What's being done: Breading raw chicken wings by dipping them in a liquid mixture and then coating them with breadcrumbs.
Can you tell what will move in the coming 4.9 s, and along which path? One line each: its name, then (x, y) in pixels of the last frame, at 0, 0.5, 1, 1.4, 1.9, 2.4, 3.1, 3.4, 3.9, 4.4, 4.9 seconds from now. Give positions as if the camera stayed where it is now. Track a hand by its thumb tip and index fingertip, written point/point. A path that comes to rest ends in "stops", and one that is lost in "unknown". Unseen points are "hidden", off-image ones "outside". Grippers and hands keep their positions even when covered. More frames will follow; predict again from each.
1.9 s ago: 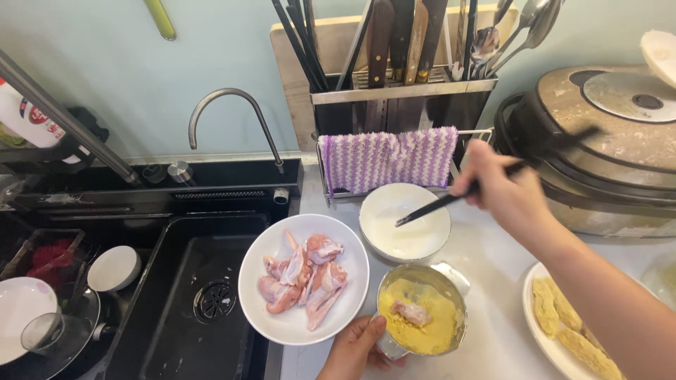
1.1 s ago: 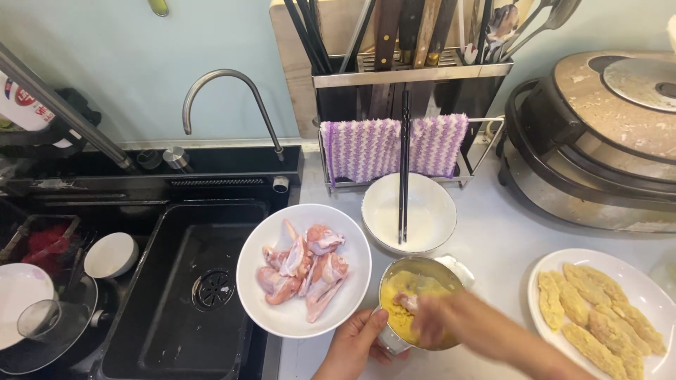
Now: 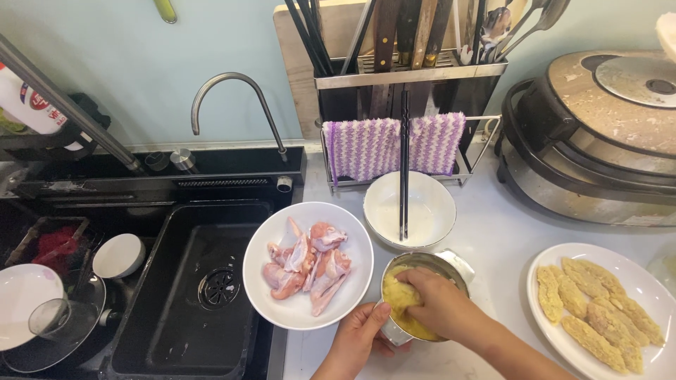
chicken wing piece: (402, 294) (408, 297) (408, 293) (410, 299) (417, 290) (409, 291) (422, 311) (411, 295) (411, 295) (408, 297) (415, 297)

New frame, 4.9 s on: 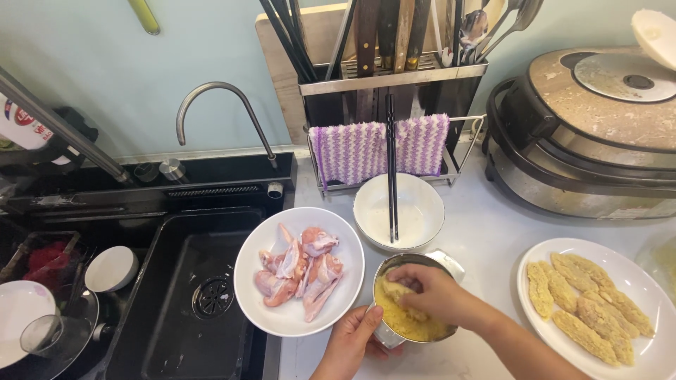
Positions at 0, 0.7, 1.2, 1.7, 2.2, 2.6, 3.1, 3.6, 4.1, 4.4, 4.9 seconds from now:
pair of black chopsticks: (392, 167) (392, 167) (392, 167) (392, 167) (396, 166) (415, 167) (473, 174) (471, 213) (467, 194) (469, 192) (447, 218)
chicken wing piece: (404, 297) (470, 274) (627, 284) (630, 279) stops
chicken wing piece: hidden hidden hidden hidden hidden (297, 256) (396, 217) (386, 225) (380, 215) (385, 210) (376, 214)
left hand: (376, 308)/(392, 320) (371, 311)/(387, 316) (375, 309)/(391, 314) (386, 325)/(380, 344) (293, 262)/(282, 262) (305, 267)/(293, 260) (385, 217)/(371, 205) (397, 332)/(388, 328) (381, 321)/(368, 339) (376, 319)/(364, 339) (375, 321)/(368, 340)
right hand: (403, 300)/(391, 278) (459, 276)/(446, 252) (610, 283)/(606, 261) (423, 294)/(413, 273) (398, 169)/(405, 172) (405, 169)/(409, 181) (443, 174)/(449, 183) (439, 227)/(434, 217) (463, 173)/(445, 194) (451, 181)/(443, 193) (428, 206)/(422, 216)

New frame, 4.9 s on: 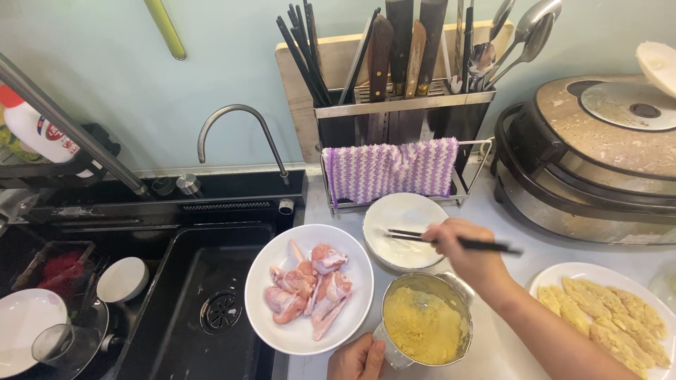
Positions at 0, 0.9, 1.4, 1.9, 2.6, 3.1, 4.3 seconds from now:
pair of black chopsticks: (454, 242) (536, 226) (537, 230) (529, 289) (412, 184) (399, 184) (399, 184)
chicken wing piece: (384, 234) (429, 214) (434, 220) (418, 308) (411, 316) (411, 316) hidden
left hand: (380, 342)/(373, 362) (391, 336)/(399, 345) (386, 334)/(397, 347) (385, 332)/(395, 343) (385, 333)/(397, 337) (382, 332)/(390, 343) (382, 333)/(384, 350)
right hand: (436, 229)/(429, 238) (560, 201)/(523, 218) (555, 202)/(519, 220) (513, 266)/(496, 289) (392, 174)/(407, 194) (419, 288)/(424, 307) (407, 333)/(404, 291)

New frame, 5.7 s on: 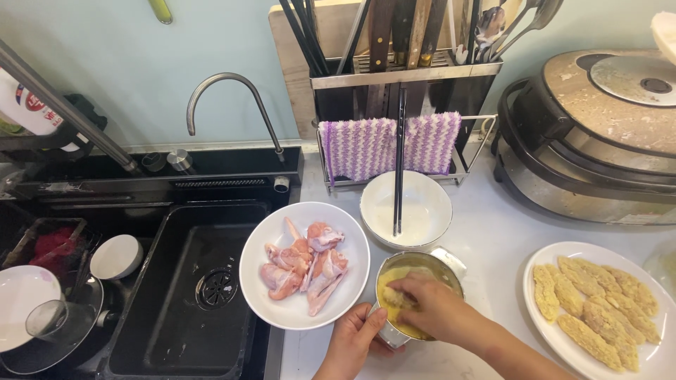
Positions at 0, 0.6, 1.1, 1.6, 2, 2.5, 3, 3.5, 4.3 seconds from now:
chicken wing piece: (397, 298) (402, 291) (404, 291) (405, 299) (402, 296) (404, 289) (421, 291) (546, 262) (585, 277)
right hand: (401, 320)/(391, 285) (405, 315)/(393, 269) (404, 317)/(390, 278) (404, 313)/(391, 292) (406, 314)/(390, 286) (406, 304)/(392, 276) (413, 286)/(398, 269) (538, 252)/(524, 229) (456, 309)/(444, 289)

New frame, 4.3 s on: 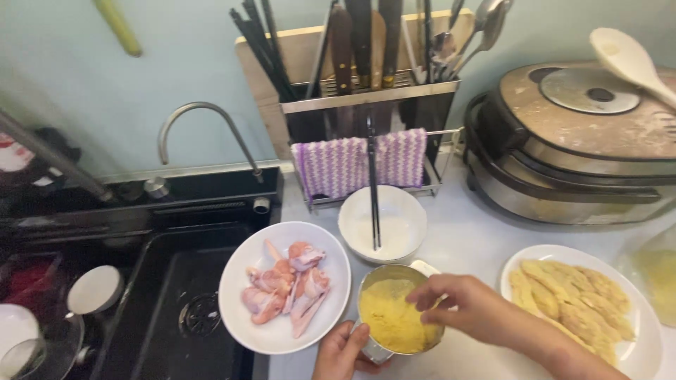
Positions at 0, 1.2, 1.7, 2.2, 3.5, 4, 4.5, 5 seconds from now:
pair of black chopsticks: (373, 177) (396, 182) (432, 195) (440, 198) (446, 210) (416, 255) (443, 218) (438, 224)
chicken wing piece: hidden hidden hidden (287, 302) (363, 232) (365, 236) (358, 222) (364, 229)
left hand: (362, 326)/(374, 334) (286, 305)/(284, 298) (274, 314)/(276, 303) (268, 331)/(276, 311) (365, 350)/(353, 354) (362, 330)/(373, 332) stops
right hand: (429, 319)/(416, 299) (378, 187)/(386, 203) (404, 195)/(410, 215) (411, 198)/(415, 218) (441, 189)/(429, 211) (391, 257)/(389, 252) (454, 194)/(433, 214) (431, 211)/(422, 222)

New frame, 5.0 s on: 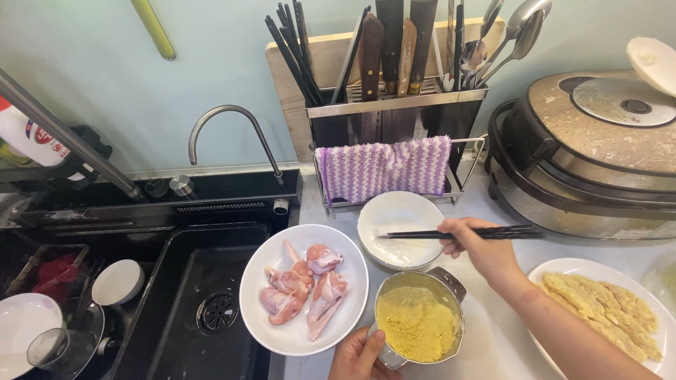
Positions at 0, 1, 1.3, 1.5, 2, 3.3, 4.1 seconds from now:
pair of black chopsticks: (462, 233) (506, 230) (524, 239) (496, 277) (427, 200) (397, 188) (397, 188)
chicken wing piece: (382, 234) (415, 211) (417, 243) (409, 312) (412, 320) hidden (400, 314)
right hand: (455, 220)/(444, 230) (529, 210)/(502, 222) (549, 210)/(528, 233) (494, 243)/(485, 270) (417, 157)/(424, 193) (391, 327)/(394, 295) (403, 340)/(391, 294)

